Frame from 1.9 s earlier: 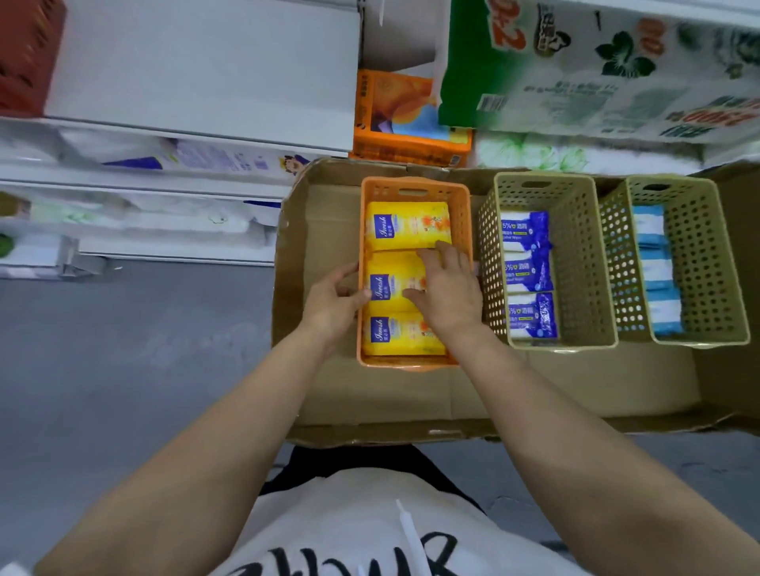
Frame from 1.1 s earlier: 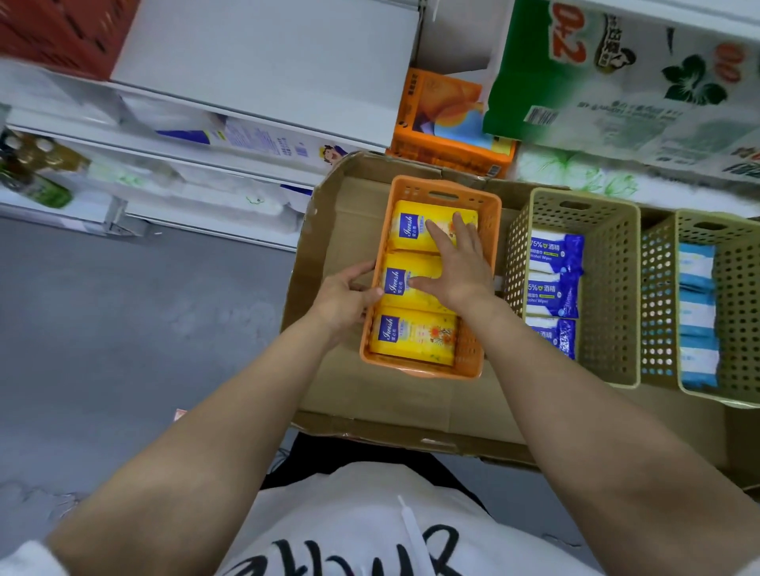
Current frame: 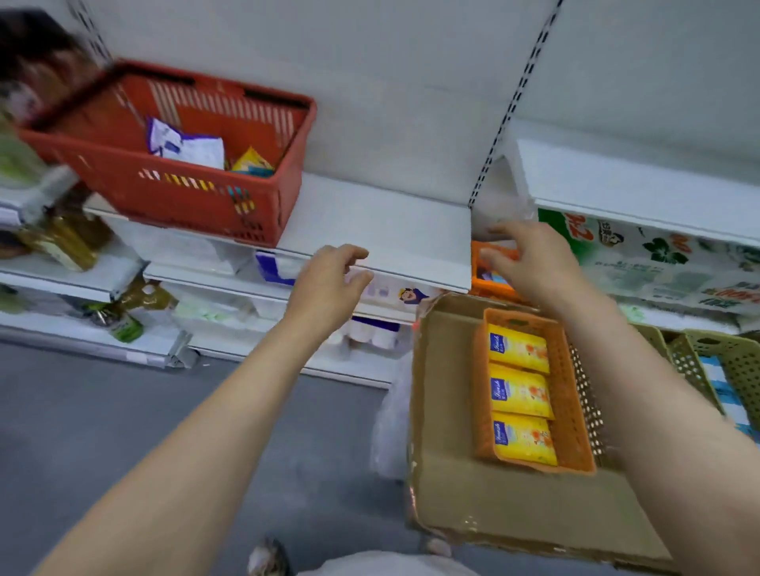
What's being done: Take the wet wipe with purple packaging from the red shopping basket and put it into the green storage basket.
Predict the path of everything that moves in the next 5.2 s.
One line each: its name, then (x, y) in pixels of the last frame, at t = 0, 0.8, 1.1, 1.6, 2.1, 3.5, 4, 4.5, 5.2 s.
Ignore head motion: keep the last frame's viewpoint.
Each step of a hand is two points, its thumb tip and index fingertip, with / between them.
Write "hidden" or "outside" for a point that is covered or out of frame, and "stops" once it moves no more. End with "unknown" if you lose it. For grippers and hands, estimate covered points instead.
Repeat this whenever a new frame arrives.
purple and white alcohol wipes pack: (202, 151) (202, 151) (193, 152) (192, 113) (229, 143) (373, 321) outside outside outside
purple and white alcohol wipes pack: hidden hidden (233, 223) (233, 223) (234, 211) (360, 288) (507, 467) (670, 491) (623, 378)
left hand: (368, 272)/(365, 254) (149, 140)/(144, 118) (153, 128)/(147, 113) (186, 89)/(190, 95) (198, 137)/(206, 131) (301, 243)/(304, 239) (493, 470)/(486, 461) (691, 491)/(694, 459) (652, 383)/(641, 372)
right hand: (482, 252)/(487, 232) (220, 122)/(228, 96) (194, 142)/(215, 134) (188, 120)/(195, 110) (225, 136)/(237, 142) (350, 321)/(431, 335) outside outside outside

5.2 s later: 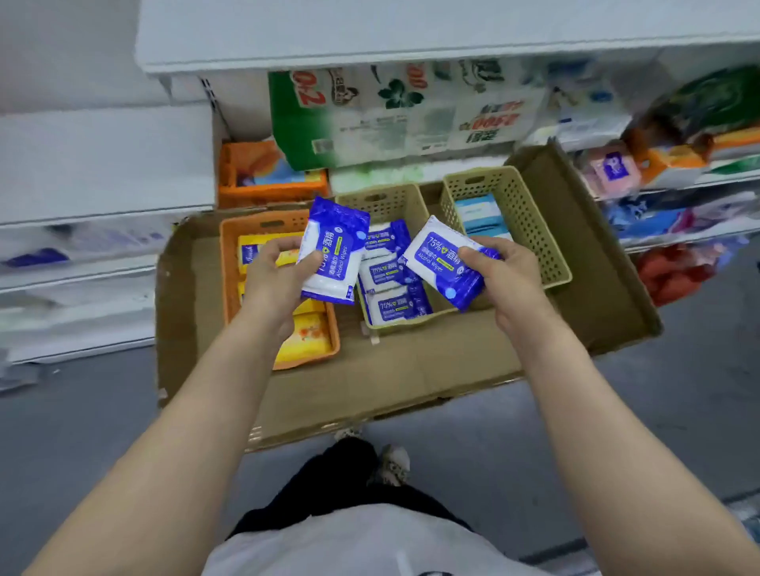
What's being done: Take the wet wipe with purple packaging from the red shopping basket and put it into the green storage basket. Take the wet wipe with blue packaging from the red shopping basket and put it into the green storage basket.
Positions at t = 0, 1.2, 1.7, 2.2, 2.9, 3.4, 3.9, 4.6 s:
purple and white alcohol wipes pack: (449, 262) (372, 230) (379, 231) stops
purple and white alcohol wipes pack: (334, 251) (322, 248) (382, 245) (394, 263) (382, 270) (390, 265) stops
left hand: (321, 251)/(307, 242) (311, 238)/(305, 236) (368, 229)/(362, 228) (357, 253)/(346, 239) (355, 256)/(345, 238) (309, 220)/(291, 214) outside outside
right hand: (460, 252)/(466, 244) (372, 243)/(374, 230) (377, 237)/(374, 230) (387, 257)/(382, 249) (387, 270)/(371, 250) (368, 190)/(368, 179) (72, 282)/(60, 232) outside

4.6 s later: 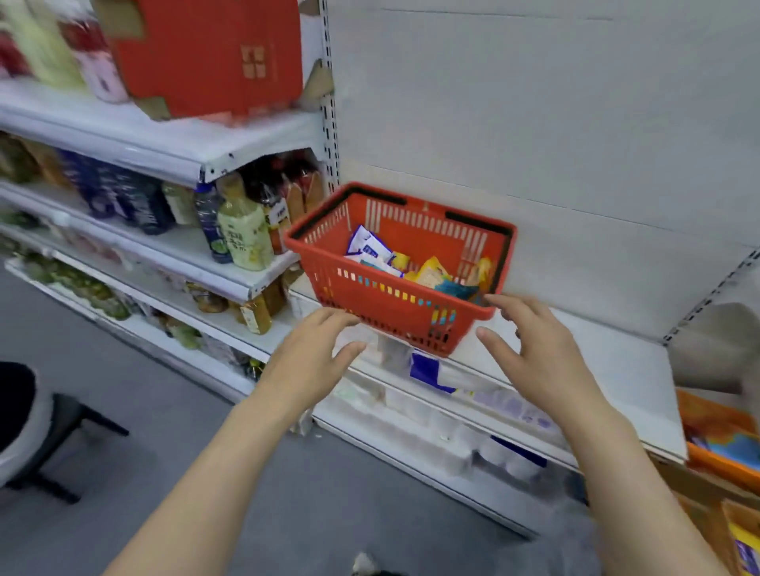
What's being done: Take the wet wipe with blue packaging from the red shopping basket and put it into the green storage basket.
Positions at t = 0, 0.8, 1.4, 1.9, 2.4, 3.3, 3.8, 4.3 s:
blue and white wet wipes pack: hidden (438, 299) (411, 236) (421, 233) (463, 263) outside outside outside
blue and white wet wipes pack: hidden (422, 297) (390, 230) (388, 231) (406, 230) outside outside outside
left hand: (362, 341)/(358, 318) (378, 236)/(384, 231) (402, 207)/(407, 219) (397, 214)/(405, 200) (404, 225)/(393, 213) outside outside outside
right hand: (482, 331)/(485, 299) (426, 293)/(440, 283) (403, 232)/(407, 228) (414, 217)/(425, 224) (446, 252)/(453, 238) outside outside outside

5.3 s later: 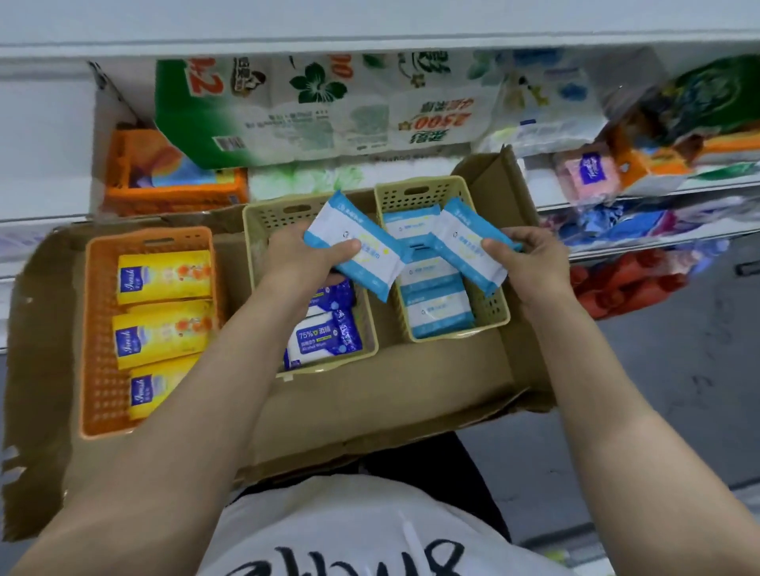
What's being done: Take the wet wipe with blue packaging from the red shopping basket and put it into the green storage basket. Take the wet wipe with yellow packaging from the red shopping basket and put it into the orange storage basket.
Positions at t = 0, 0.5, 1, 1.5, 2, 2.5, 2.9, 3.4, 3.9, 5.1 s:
blue and white wet wipes pack: (471, 245) (412, 225) (409, 220) (417, 222) stops
blue and white wet wipes pack: (357, 245) (361, 254) (402, 245) (436, 243) (419, 269) (422, 268) (431, 265) stops
left hand: (357, 242)/(340, 229) (359, 257)/(340, 251) (397, 248)/(383, 244) (400, 250)/(377, 245) (392, 258)/(381, 247) (395, 248)/(377, 246) (253, 270)/(233, 255) outside outside outside
right hand: (481, 241)/(498, 235) (419, 209)/(426, 195) (420, 210)/(413, 204) (439, 237)/(436, 221) (426, 258)/(425, 241) (425, 256)/(430, 237) (377, 209)/(375, 180) outside outside outside

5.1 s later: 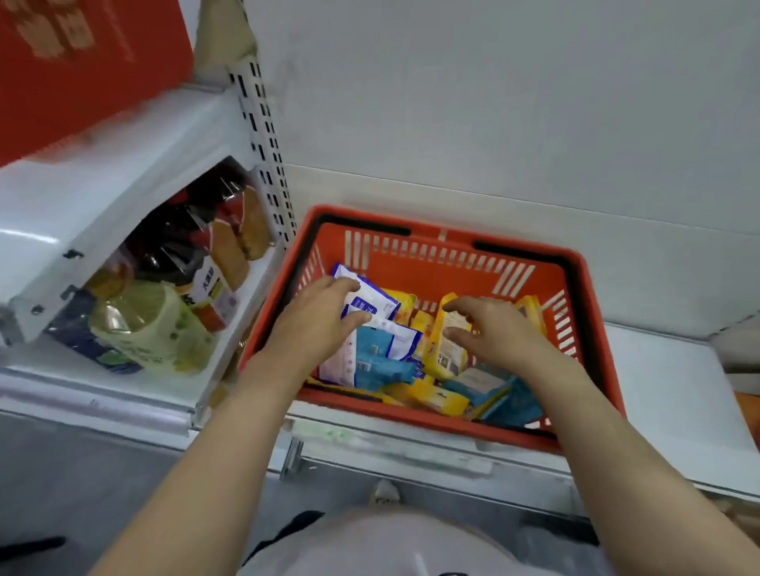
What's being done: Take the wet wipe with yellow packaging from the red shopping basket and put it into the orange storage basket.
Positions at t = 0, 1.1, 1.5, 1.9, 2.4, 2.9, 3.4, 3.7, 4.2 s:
yellow wet wipes pack: (449, 338) (501, 316) (484, 284) (494, 301) outside hidden outside outside outside
yellow wet wipes pack: (430, 395) (428, 383) (422, 272) (430, 269) (643, 445) outside outside outside outside
left hand: (367, 312)/(356, 285) (431, 381)/(431, 368) (404, 249)/(401, 251) (422, 257)/(425, 250) (653, 429)/(652, 431) outside outside outside outside
right hand: (445, 331)/(444, 308) (510, 313)/(521, 293) (502, 297)/(492, 289) (513, 319)/(505, 302) outside unknown

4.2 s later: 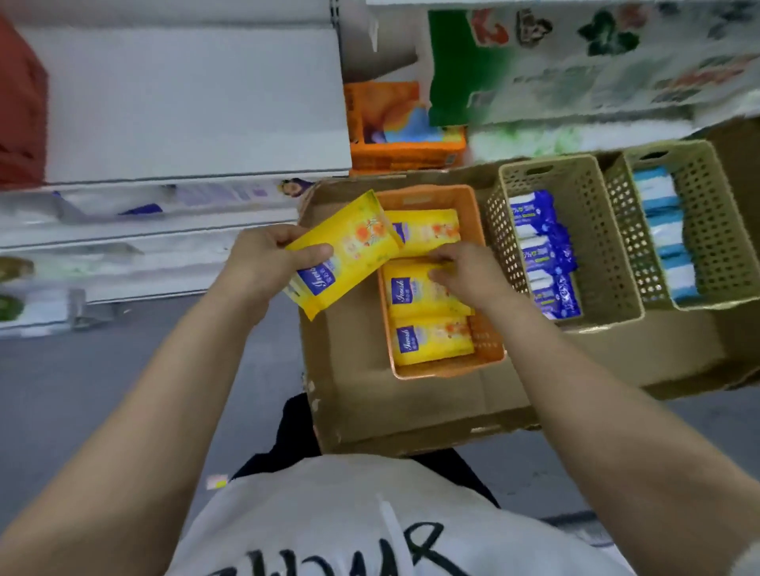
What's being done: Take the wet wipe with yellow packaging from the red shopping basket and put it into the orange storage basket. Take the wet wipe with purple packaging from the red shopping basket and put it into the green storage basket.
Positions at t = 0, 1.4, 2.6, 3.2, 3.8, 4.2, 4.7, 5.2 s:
yellow wet wipes pack: (342, 253) (438, 339) (436, 339) (436, 339) hidden hidden hidden hidden
left hand: (330, 250)/(320, 240) (394, 296)/(381, 293) (393, 296)/(377, 282) (367, 284)/(349, 267) outside outside outside outside
right hand: (431, 275)/(429, 257) (438, 328)/(435, 309) (426, 296)/(424, 258) (428, 272)/(430, 242) outside outside outside outside

